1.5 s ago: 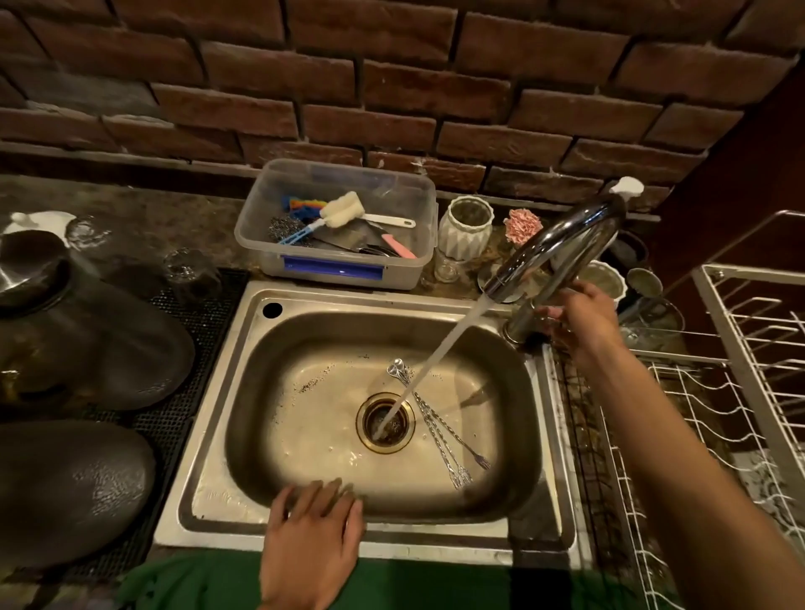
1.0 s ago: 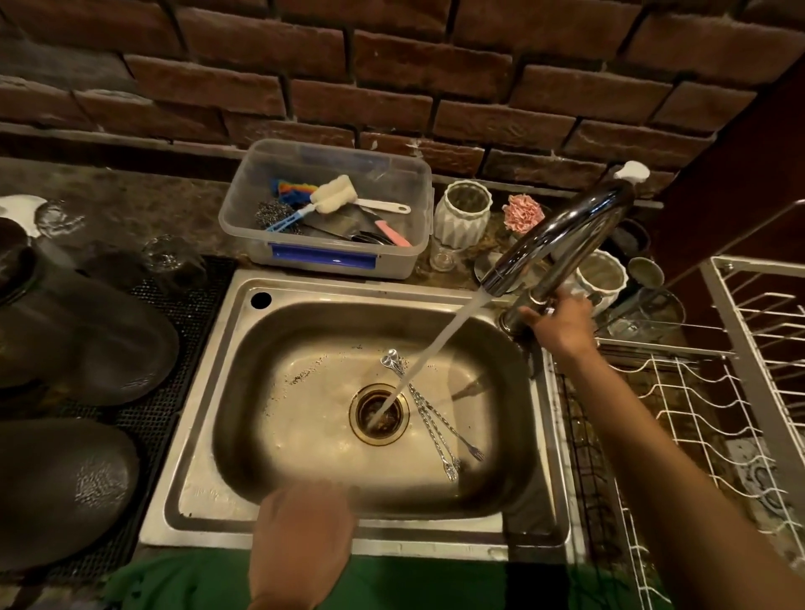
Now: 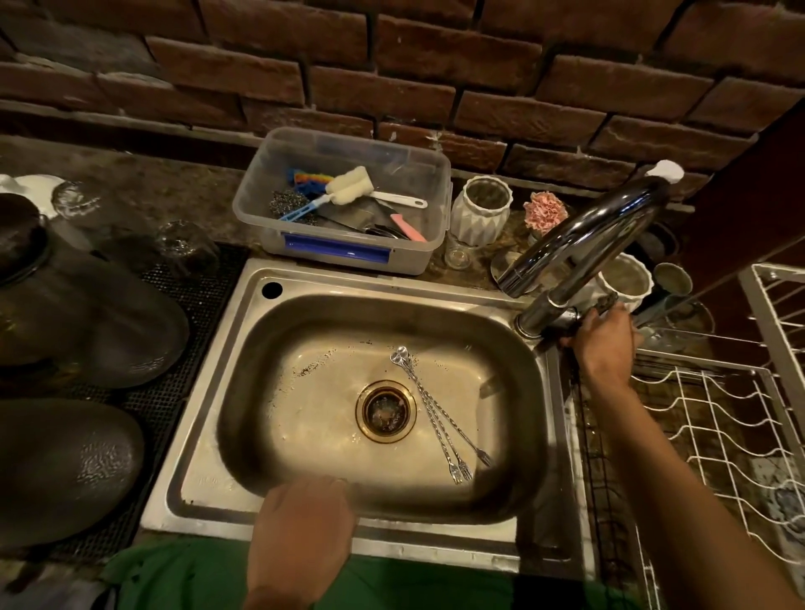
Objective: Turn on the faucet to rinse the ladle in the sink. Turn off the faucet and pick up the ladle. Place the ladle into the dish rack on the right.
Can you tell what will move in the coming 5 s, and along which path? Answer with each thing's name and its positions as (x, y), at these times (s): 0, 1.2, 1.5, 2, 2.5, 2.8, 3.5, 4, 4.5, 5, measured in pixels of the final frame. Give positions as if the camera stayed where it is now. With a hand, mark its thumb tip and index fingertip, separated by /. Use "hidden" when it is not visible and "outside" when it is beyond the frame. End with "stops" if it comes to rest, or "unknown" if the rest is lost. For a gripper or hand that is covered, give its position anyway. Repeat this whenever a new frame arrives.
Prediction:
long twisted metal bar spoon: (441, 410) (441, 410) (440, 411) (432, 416) (413, 434) (405, 458) (438, 573) outside outside outside
left hand: (341, 512)/(340, 508) (375, 436)/(385, 442) (393, 418)/(403, 416) (411, 409)/(413, 407) (406, 413)/(408, 405) (390, 418)/(394, 406) (411, 436)/(419, 412) (661, 469)/(639, 421) outside outside
right hand: (597, 312)/(596, 313) (468, 428)/(462, 429) (452, 423)/(457, 424) (449, 431)/(450, 435) (431, 455)/(430, 471) (409, 482)/(405, 486) outside outside outside outside

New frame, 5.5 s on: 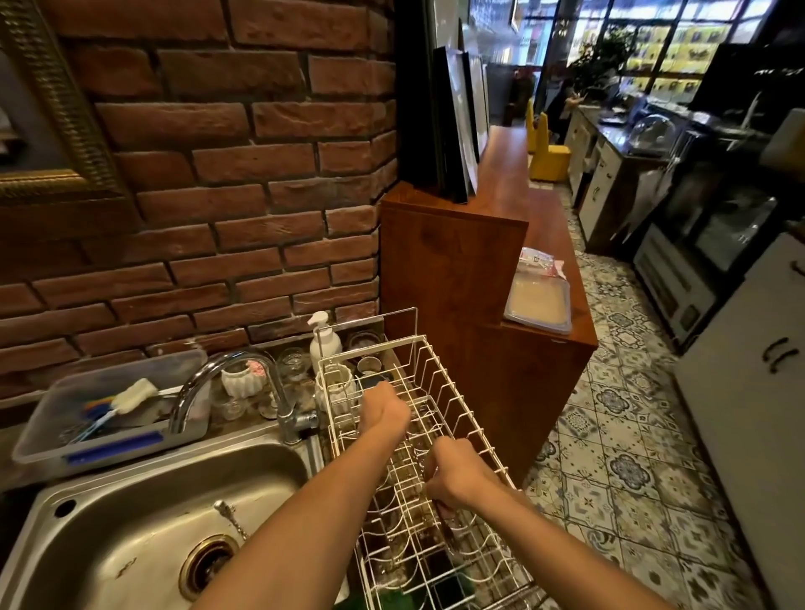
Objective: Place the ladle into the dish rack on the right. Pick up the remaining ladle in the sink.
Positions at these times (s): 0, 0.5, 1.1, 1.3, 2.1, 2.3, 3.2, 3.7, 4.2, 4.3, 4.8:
long twisted metal bar spoon: (420, 458) (414, 469) (395, 455) stops
long twisted metal bar spoon: (248, 543) (248, 543) (248, 543) (248, 543) (248, 543) (248, 543) (247, 544) (218, 574) (189, 586) (184, 583) (155, 552)
left hand: (390, 408)/(396, 405) (382, 416)/(394, 416) (358, 383)/(363, 388) (295, 414)/(304, 418) (195, 554)/(198, 553) (206, 563)/(208, 559) (212, 564)/(226, 567) (209, 565)/(219, 559) (157, 556)/(168, 546) (149, 550)/(163, 539) (116, 501)/(132, 492)
right hand: (433, 488)/(427, 479) (429, 494)/(424, 482) (407, 433)/(410, 436) (346, 444)/(346, 447) (238, 552)/(225, 553) (254, 555)/(241, 561) (260, 558)/(267, 561) (225, 590)/(228, 593) (201, 608)/outside (199, 602)/outside (137, 599)/(147, 601)

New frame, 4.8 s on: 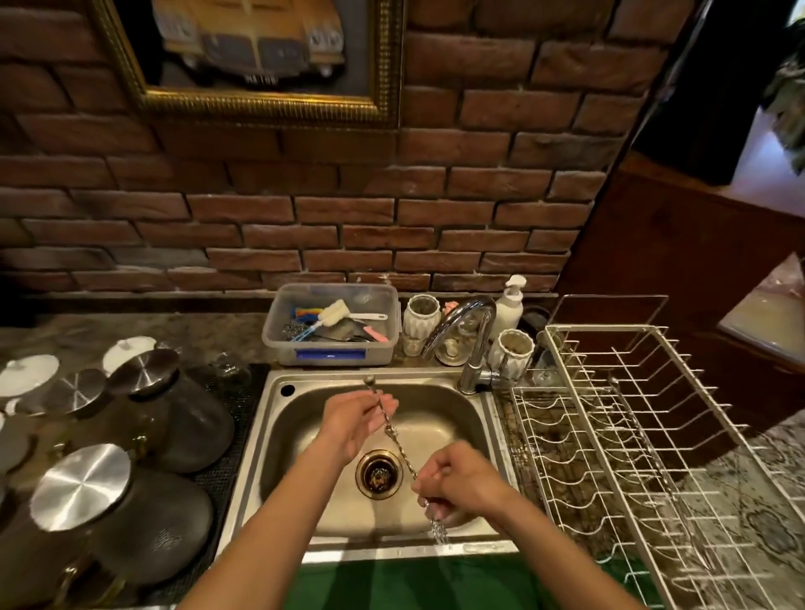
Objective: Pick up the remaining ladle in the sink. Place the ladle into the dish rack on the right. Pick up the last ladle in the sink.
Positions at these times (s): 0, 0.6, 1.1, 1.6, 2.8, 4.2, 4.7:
long twisted metal bar spoon: (402, 454) (508, 454) (672, 436) (683, 450) (663, 448) (678, 445) (678, 445)
left hand: (379, 402)/(386, 398) (477, 370)/(485, 371) (648, 372)/(657, 371) (673, 396)/(662, 401) (651, 403)/(647, 401) (391, 464)/(395, 464) (392, 475)/(393, 480)
right hand: (422, 492)/(425, 495) (529, 488)/(529, 491) (704, 492)/(703, 495) (717, 495)/(717, 493) (731, 496)/(707, 474) (452, 490)/(445, 494) (430, 490)/(428, 496)

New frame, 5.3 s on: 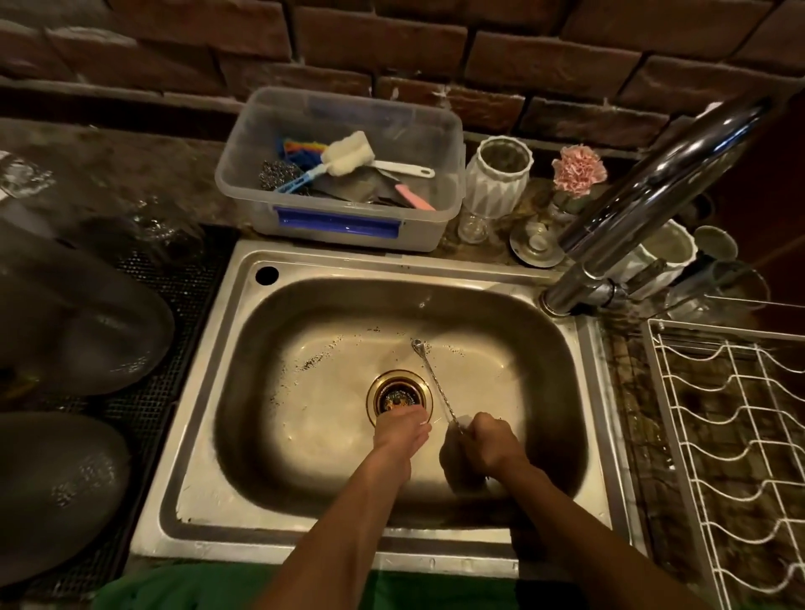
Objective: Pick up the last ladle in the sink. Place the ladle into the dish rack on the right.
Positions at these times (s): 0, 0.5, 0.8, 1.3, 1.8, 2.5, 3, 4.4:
long twisted metal bar spoon: (444, 399) (443, 425) (456, 456) (476, 476) (546, 444) outside outside outside
left hand: (427, 418)/(425, 413) (448, 427)/(446, 420) (449, 431)/(452, 425) (447, 394)/(459, 391) (507, 293)/(518, 295) outside outside outside
right hand: (461, 429)/(470, 433) (456, 456)/(456, 461) (468, 494)/(468, 488) (528, 576)/(522, 558) outside unknown

